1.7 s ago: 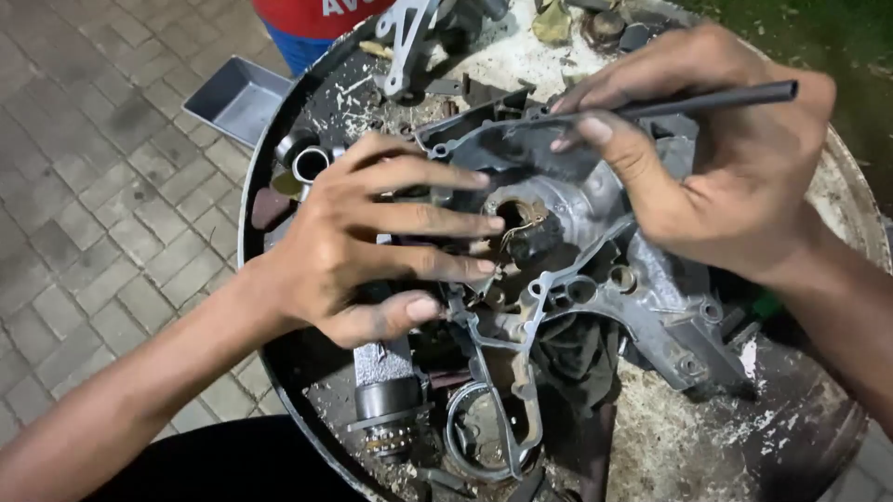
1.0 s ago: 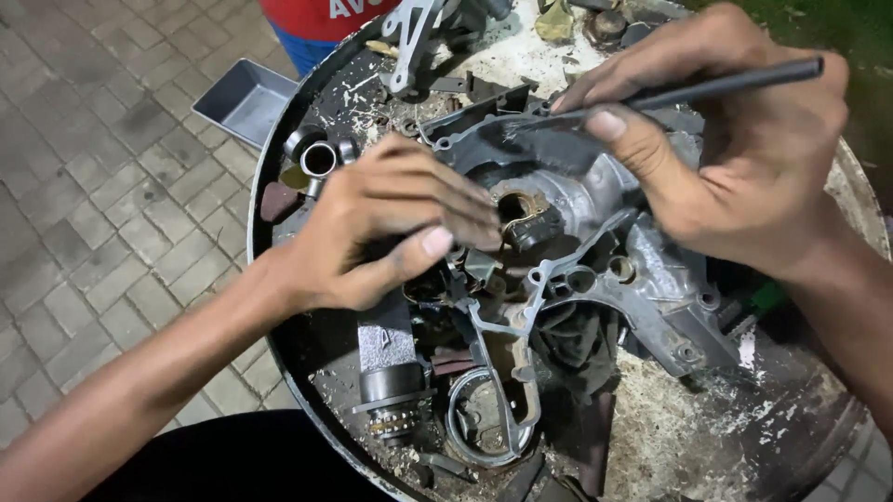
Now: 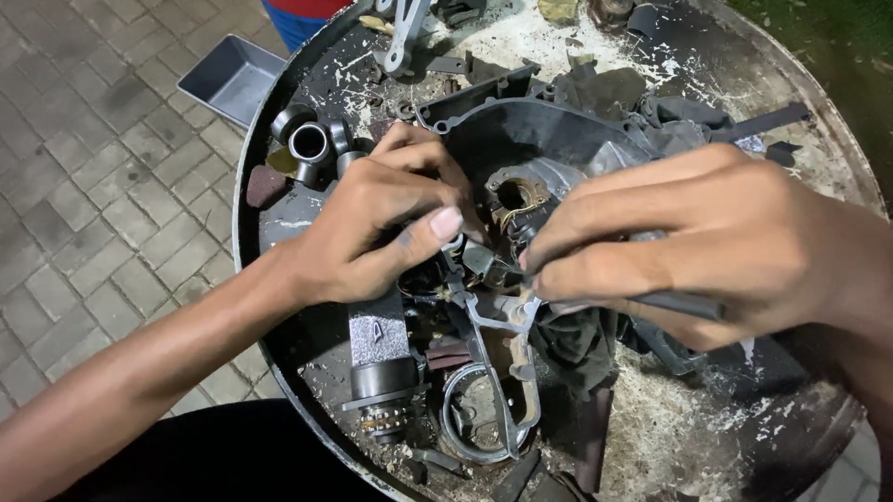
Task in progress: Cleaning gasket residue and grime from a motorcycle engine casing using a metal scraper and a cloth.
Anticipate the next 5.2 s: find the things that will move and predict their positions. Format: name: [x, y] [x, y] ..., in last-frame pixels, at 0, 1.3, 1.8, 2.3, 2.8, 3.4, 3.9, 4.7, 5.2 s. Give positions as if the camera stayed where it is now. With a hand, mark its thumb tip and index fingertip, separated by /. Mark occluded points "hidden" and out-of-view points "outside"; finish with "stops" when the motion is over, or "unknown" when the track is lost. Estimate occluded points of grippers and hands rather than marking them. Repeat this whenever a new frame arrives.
black-handled wire brush: [614, 289] [590, 199] [604, 221] [614, 212] [606, 205] [639, 247] [619, 256] [641, 219] [616, 116]
right hand: [581, 290]/[538, 290] [618, 220]/[559, 222] [618, 242]/[556, 249] [626, 247]/[558, 243] [628, 223]/[566, 228] [665, 308]/[550, 282] [665, 310]/[549, 285] [608, 256]/[565, 260] [604, 118]/[570, 110]

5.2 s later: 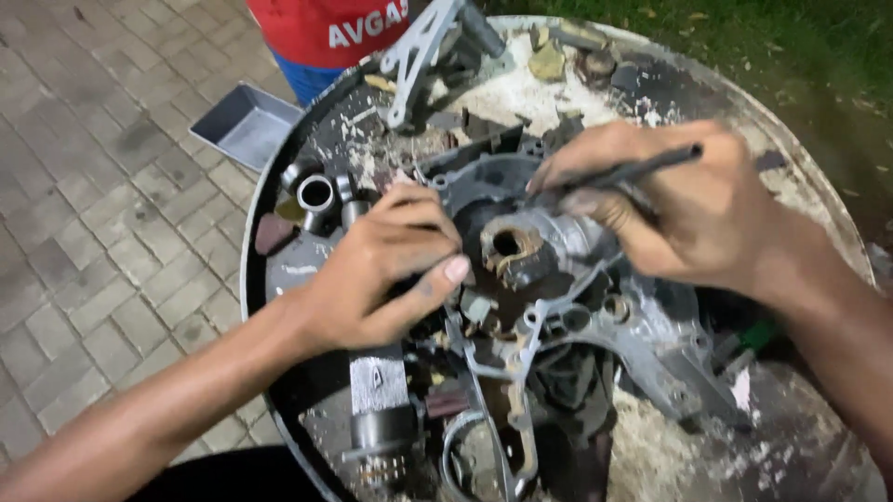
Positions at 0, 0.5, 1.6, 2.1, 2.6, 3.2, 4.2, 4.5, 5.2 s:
black-handled wire brush: [600, 179] [592, 199] [572, 237] [621, 171] [587, 210] [559, 227] stops
gray metal engine casing: [555, 279] [551, 277] [534, 301] [536, 314] [528, 306] [537, 290] [545, 277] [542, 276] [538, 288]
left hand: [462, 271]/[447, 298] [461, 268]/[447, 294] [427, 336]/[430, 330] [430, 356]/[432, 337] [416, 330]/[410, 325] [424, 352]/[422, 340] [387, 345]/[394, 323] [412, 348]/[422, 325] [405, 371]/[417, 353]
right hand: [589, 179]/[558, 172] [551, 213]/[552, 203] [537, 223]/[533, 215] [573, 188]/[577, 172] [550, 221]/[545, 212] [581, 244]/[519, 220] [588, 246]/[523, 211] [582, 245]/[522, 220] [571, 246]/[522, 215]

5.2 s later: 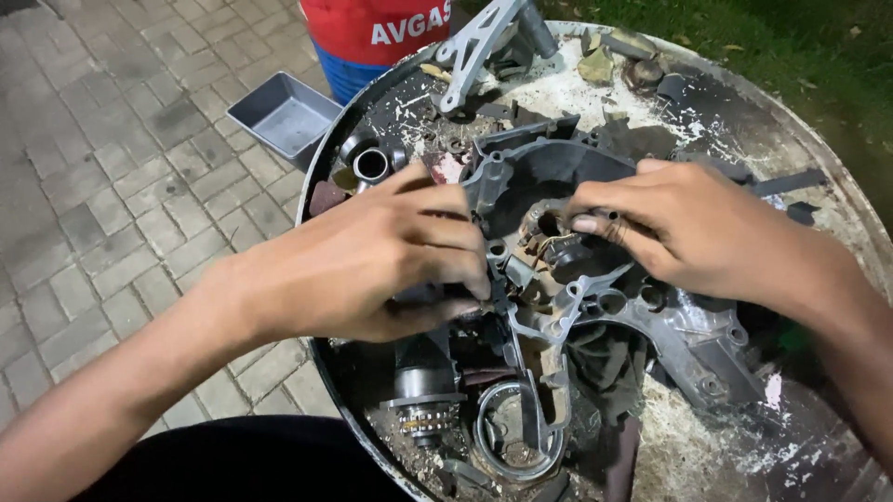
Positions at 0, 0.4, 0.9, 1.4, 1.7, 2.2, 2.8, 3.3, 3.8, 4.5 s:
black-handled wire brush: [603, 215] [603, 215] [603, 217] [601, 215] [600, 215] [599, 216] [593, 221] [631, 210] [618, 187] [764, 106]
gray metal engine casing: [586, 265] [587, 265] [586, 267] [584, 263] [584, 263] [585, 263] [600, 268] [623, 265] [630, 270] [642, 282]
left hand: [459, 324]/[472, 309] [449, 338]/[454, 314] [465, 337]/[457, 310] [474, 317]/[481, 299] [463, 320]/[477, 307] [462, 320]/[463, 305] [495, 321]/[488, 312] [522, 332]/[560, 278] [538, 346]/[568, 284] [560, 229]/[584, 220]
right hand: [616, 234]/[568, 202] [619, 231]/[568, 207] [617, 234]/[565, 207] [619, 232]/[567, 212] [614, 235]/[568, 211] [616, 232]/[566, 214] [612, 239]/[566, 210] [592, 208]/[572, 194] [605, 211]/[578, 191] [735, 109]/[733, 90]

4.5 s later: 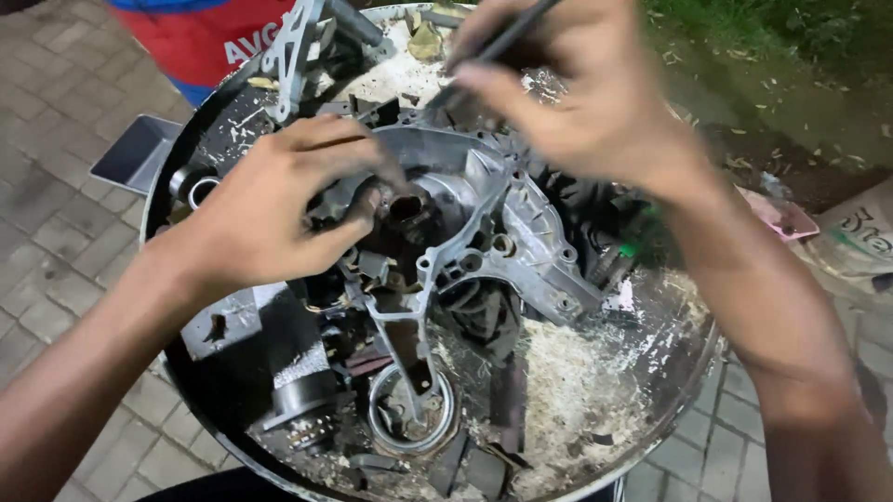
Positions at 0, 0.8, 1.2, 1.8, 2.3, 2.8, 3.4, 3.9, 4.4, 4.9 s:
black-handled wire brush: [481, 59] [488, 211] [481, 228] [488, 226] [495, 238] [493, 251] [530, 137] [538, 158] [556, 150] [567, 180]
gray metal engine casing: [449, 240] [441, 238] [437, 235] [442, 238] [441, 235] [443, 236] [412, 234] stops
left hand: [364, 212]/[399, 196] [357, 223]/[388, 210] [356, 218]/[387, 213] [360, 223]/[392, 208] [358, 219]/[398, 209] [359, 220]/[402, 203] [360, 261]/[381, 95] [428, 233]/[424, 168] [407, 229]/[405, 192] [404, 224]/[398, 187]
right hand: [460, 67]/[452, 50] [477, 237]/[451, 234] [475, 243]/[460, 250] [483, 244]/[460, 249] [512, 237]/[463, 265] [513, 233]/[473, 268] [523, 158]/[502, 138] [508, 176]/[518, 138] [534, 150]/[530, 130] [539, 189]/[532, 173]

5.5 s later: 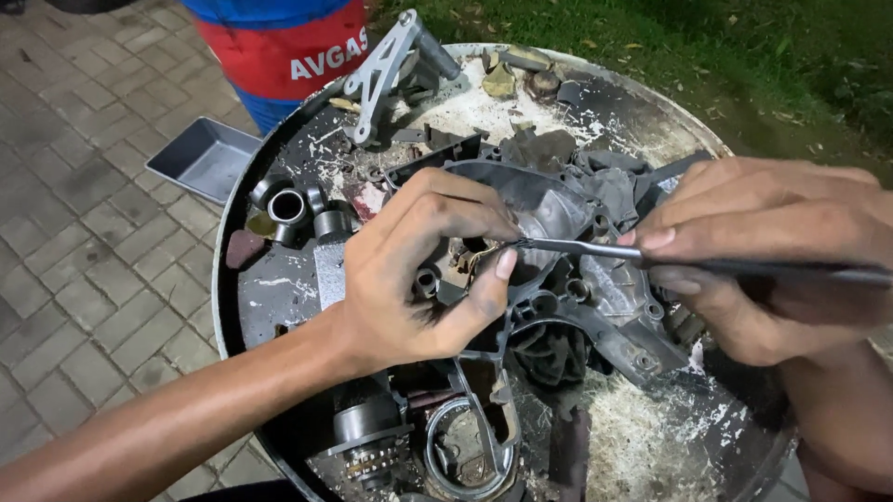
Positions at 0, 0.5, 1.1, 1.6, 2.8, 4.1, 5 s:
black-handled wire brush: [698, 262] [699, 261] [697, 262] [610, 242] [605, 273] [585, 274] [582, 276]
left hand: [508, 255]/[501, 236] [501, 258]/[496, 237] [497, 268]/[496, 241] [469, 254]/[453, 250] [480, 296]/[502, 282] [474, 266]/[466, 249] [471, 275]/[476, 242]
right hand: [653, 272]/[651, 247] [680, 271]/[664, 245] [687, 275]/[673, 243] [598, 253]/[594, 223] [569, 274]/[588, 243] [553, 271]/[567, 251] [550, 271]/[568, 248]

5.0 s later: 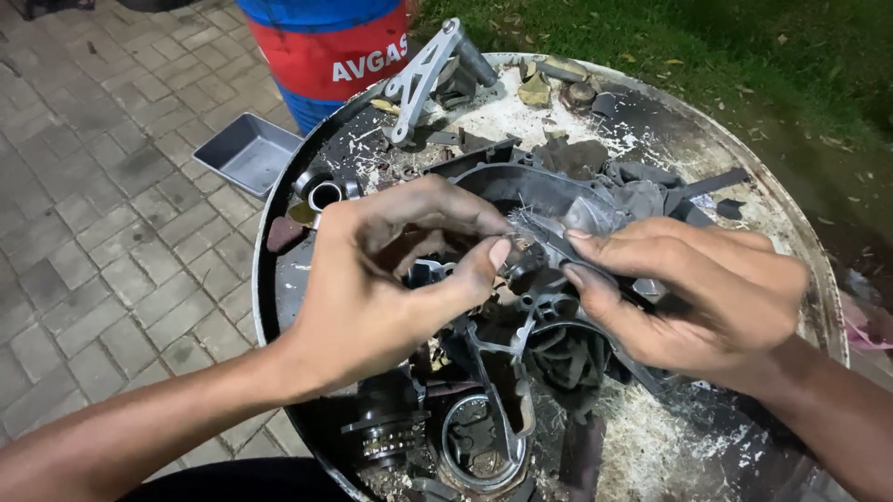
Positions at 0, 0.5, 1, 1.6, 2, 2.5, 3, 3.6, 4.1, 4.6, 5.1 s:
black-handled wire brush: [607, 276] [612, 267] [615, 271] [617, 263] [600, 237] [667, 168] [585, 185] [580, 218] [533, 195] hidden hidden
left hand: [502, 262]/[508, 233] [519, 288]/[521, 228] [514, 258]/[520, 256] [510, 262]/[508, 259] [496, 236]/[495, 240] [450, 215]/[472, 192] [452, 227]/[466, 185] [446, 234]/[465, 191] [446, 237]/[468, 195] [446, 234]/[464, 190] [439, 246]/[473, 245]
right hand: [576, 270]/[595, 248] [591, 261]/[603, 243] [581, 265]/[595, 249] [587, 261]/[601, 240] [589, 227]/[573, 210] [626, 177]/[633, 144] [574, 206]/[548, 180] [631, 202]/[601, 219] [586, 178]/[562, 195] [597, 167]/[630, 193] [589, 175]/[622, 197]

